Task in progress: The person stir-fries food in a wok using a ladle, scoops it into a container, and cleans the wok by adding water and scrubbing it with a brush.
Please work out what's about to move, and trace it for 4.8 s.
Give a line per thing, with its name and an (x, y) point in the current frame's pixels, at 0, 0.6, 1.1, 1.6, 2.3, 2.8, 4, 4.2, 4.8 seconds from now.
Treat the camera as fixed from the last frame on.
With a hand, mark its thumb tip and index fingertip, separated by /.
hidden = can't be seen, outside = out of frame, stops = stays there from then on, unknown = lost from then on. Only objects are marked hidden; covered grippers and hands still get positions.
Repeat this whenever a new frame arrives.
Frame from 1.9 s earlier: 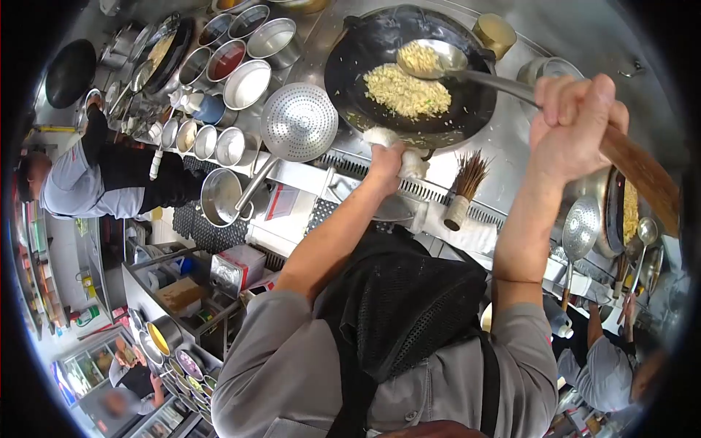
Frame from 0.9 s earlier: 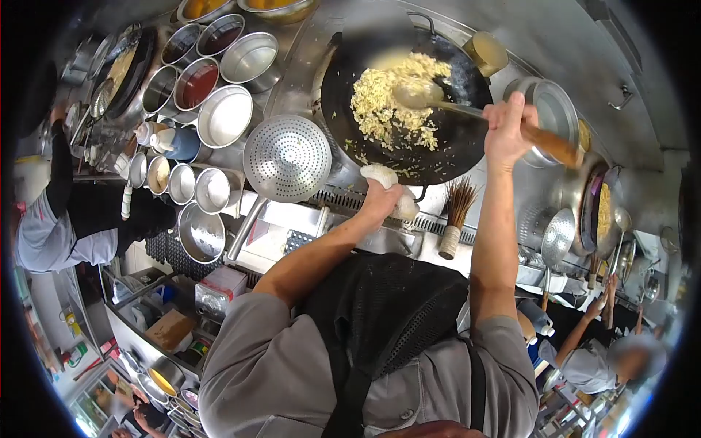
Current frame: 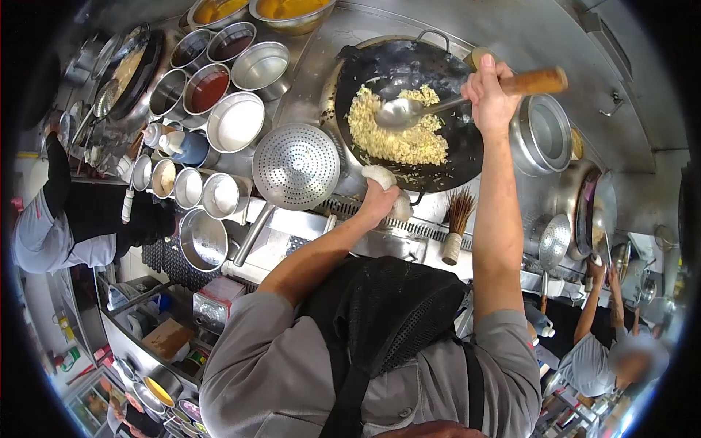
black wok: (409, 116) (416, 117) (417, 115) (416, 114) (417, 119) (424, 166) (416, 120) stops
steel ladle with wooden handle: (460, 100) (472, 174) (481, 138) (504, 114) (456, 157) (494, 251) (454, 170) (448, 175) (426, 170)
white cloth: (388, 188) (387, 189) (387, 190) (387, 190) (386, 190) (403, 234) (402, 198) stops
left hand: (396, 189)/(380, 173) (395, 185)/(387, 172) (398, 187)/(389, 174) (397, 184)/(389, 176) (395, 194)/(389, 184) (412, 226)/(412, 223) (415, 194)/(399, 180) (413, 193)/(406, 185) (412, 194)/(398, 180)
right hand: (490, 57)/(492, 80) (472, 158)/(479, 175) (512, 123)/(508, 139) (544, 78)/(535, 93) (487, 145)/(483, 160) (524, 252)/(518, 259) (455, 183)/(462, 177) (475, 204)/(469, 182) (435, 202)/(438, 182)

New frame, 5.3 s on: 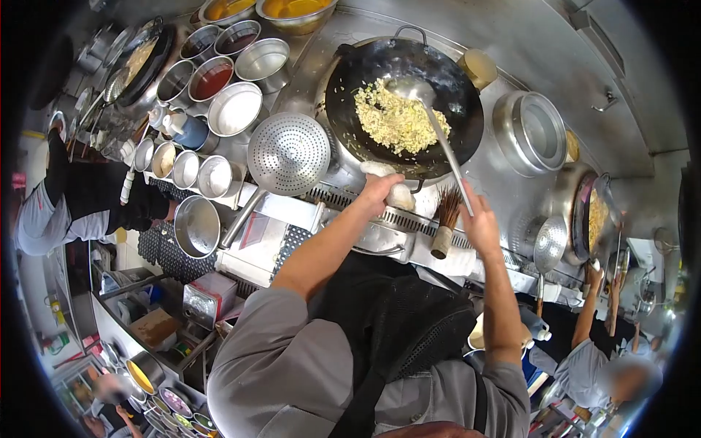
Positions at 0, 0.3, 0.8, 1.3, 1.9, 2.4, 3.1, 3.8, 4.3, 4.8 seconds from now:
black wok: (404, 109) (407, 116) (412, 146) (406, 170) (409, 170) (406, 162) (412, 139) (416, 155) (390, 144) (393, 162)
steel ladle with wooden handle: (450, 157) (472, 178) (468, 192) (467, 200) (466, 224) (465, 213) (489, 175) (468, 238) (477, 253) (450, 250)
white cloth: (389, 183) (390, 190) (395, 236) (387, 264) (389, 230) (391, 217) (384, 237) (385, 221) (342, 237) (358, 241)
left hand: (399, 176)/(395, 171) (399, 182)/(397, 178) (400, 225)/(400, 219) (398, 256)/(393, 244) (397, 223)/(400, 221) (400, 209)/(400, 207) (393, 236)/(383, 215) (393, 216)/(396, 215) (351, 240)/(347, 224) (368, 236)/(369, 220)
right hand: (464, 209)/(466, 182) (480, 235)/(486, 210) (492, 240)/(489, 214) (497, 246)/(494, 219) (508, 270)/(499, 244) (504, 255)/(495, 225) (477, 241)/(494, 215) (479, 257)/(469, 238) (497, 281)/(485, 266) (466, 280)/(457, 259)

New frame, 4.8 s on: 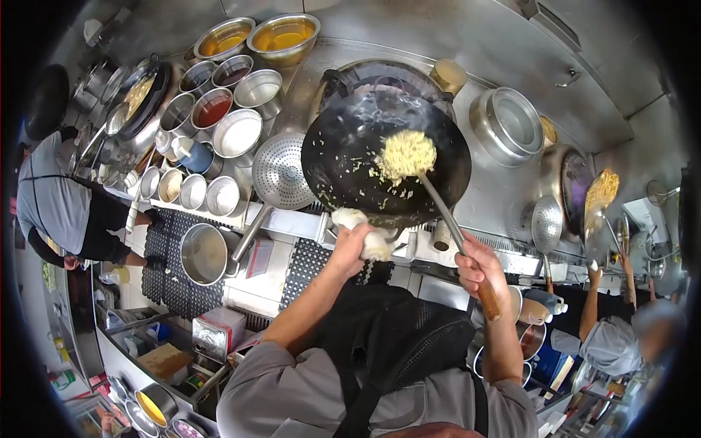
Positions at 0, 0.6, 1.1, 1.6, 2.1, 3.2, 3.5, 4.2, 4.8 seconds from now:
black wok: (386, 157) (382, 156) (378, 146) (397, 128) (395, 141) (401, 147) (417, 164) (405, 136) (408, 137)
steel ladle with wooden handle: (448, 219) (451, 214) (454, 215) (458, 201) (464, 208) (460, 230) (464, 229) (484, 206) (470, 223)
white cloth: (364, 232) (367, 207) (363, 221) (341, 215) (378, 201) (353, 227) (358, 225) (386, 185) (387, 191)
left hand: (372, 225)/(371, 212) (373, 204)/(381, 199) (371, 210)/(375, 204) (349, 220)/(343, 200) (384, 193)/(389, 192) (363, 232)/(359, 217) (361, 227)/(352, 209) (390, 178)/(391, 176) (392, 177)/(399, 179)
right hand: (469, 242)/(456, 229) (466, 245)/(458, 228) (472, 244)/(464, 229) (478, 226)/(464, 215) (479, 227)/(469, 211) (476, 251)/(462, 238) (478, 250)/(468, 236) (498, 246)/(489, 218) (485, 249)/(474, 229)

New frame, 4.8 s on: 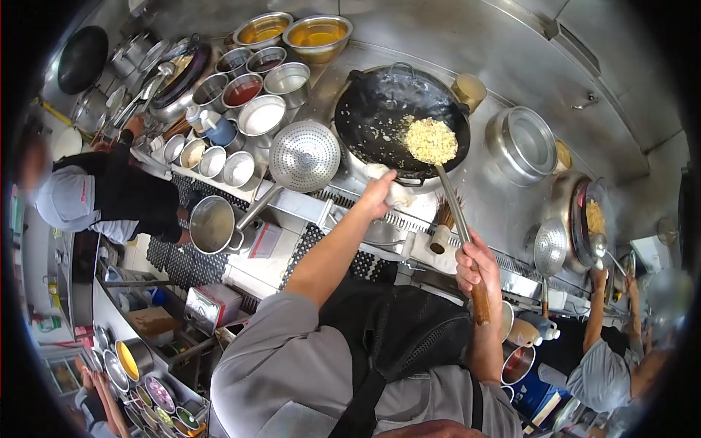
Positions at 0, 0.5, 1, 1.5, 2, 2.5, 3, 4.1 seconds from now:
black wok: (402, 124) (400, 143) (405, 155) (397, 146) (400, 143) (401, 123) stops
steel ladle with wooden handle: (459, 217) (486, 225) (482, 222) (469, 226) (447, 209) (443, 201) (386, 205) outside
white cloth: (389, 184) (388, 205) (397, 214) (382, 215) (364, 214) (385, 177) (291, 278) (340, 428)
left hand: (395, 171)/(402, 175) (397, 190)/(402, 189) (404, 201)/(408, 202) (386, 209)/(385, 201) (369, 214)/(361, 198) (387, 169)/(388, 173) (276, 268)/(282, 264) (328, 431)/(337, 432)
right hand: (470, 244)/(463, 225) (499, 259)/(492, 238) (498, 244)/(488, 230) (479, 242)/(471, 229) (461, 230)/(451, 218) (455, 229)/(448, 212) (422, 234)/(402, 213) outside

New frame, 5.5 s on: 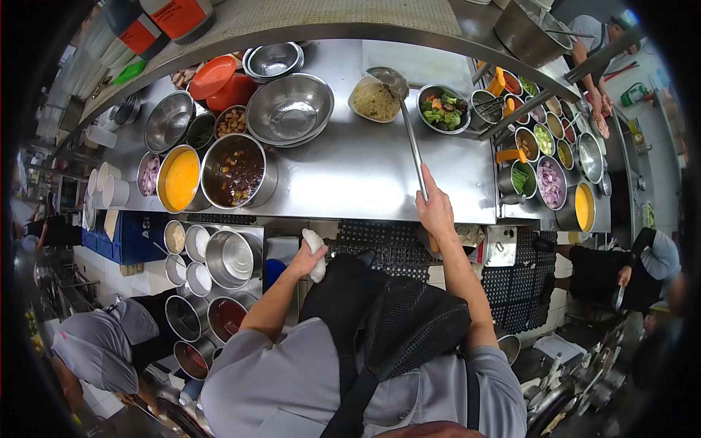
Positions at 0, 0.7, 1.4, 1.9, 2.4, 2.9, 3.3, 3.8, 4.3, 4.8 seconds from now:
steel ladle with wooden handle: (415, 151) (422, 153) (520, 381) outside outside outside outside outside outside outside
white cloth: (315, 254) (349, 245) (409, 264) (433, 341) (434, 402) (430, 395) (424, 398) stops
left hand: (326, 248)/(311, 237) (359, 255)/(343, 232) (428, 297)/(437, 283) (425, 380)/(438, 376) (414, 429)/(423, 430) (420, 423)/(428, 422) (420, 428)/(428, 425) (422, 423)/(431, 424) (427, 433)/(443, 429) outside
right hand: (420, 195)/(427, 166) (426, 199)/(435, 170) (487, 404)/(507, 388) outside outside outside outside outside outside outside

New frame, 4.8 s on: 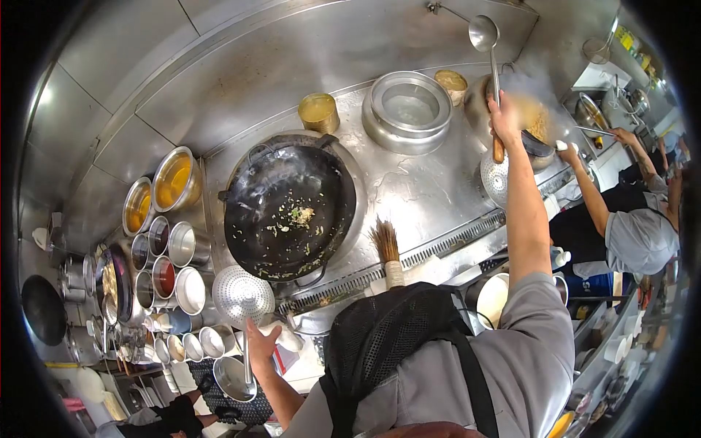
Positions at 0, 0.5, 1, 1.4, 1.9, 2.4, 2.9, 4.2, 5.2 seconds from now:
steel ladle with wooden handle: (496, 88) (518, 94) (512, 101) (460, 121) (439, 141) (396, 198) (394, 176) (430, 139) (353, 203)
perforated steel skimmer: (243, 297) (243, 297) (243, 297) (243, 297) (243, 297) (243, 297) (243, 297) (242, 296) (235, 309)
swivel faucet spout: (457, 14) (482, 32) (460, 26) stops
left hand: (280, 330)/(248, 319) (290, 316)/(257, 303) (290, 311)/(258, 298) (292, 292)/(264, 276) (301, 243)/(287, 230) (320, 183)/(317, 180) (314, 264)/(309, 262) (261, 358)/(242, 351) (258, 371)/(259, 366)
right hand: (490, 103)/(499, 92) (515, 110)/(523, 97) (510, 126)/(518, 111) (462, 144)/(469, 127) (450, 148)/(445, 146) (425, 222)/(420, 202) (417, 234)/(420, 211) (432, 140)/(431, 145) (379, 204)/(357, 213)

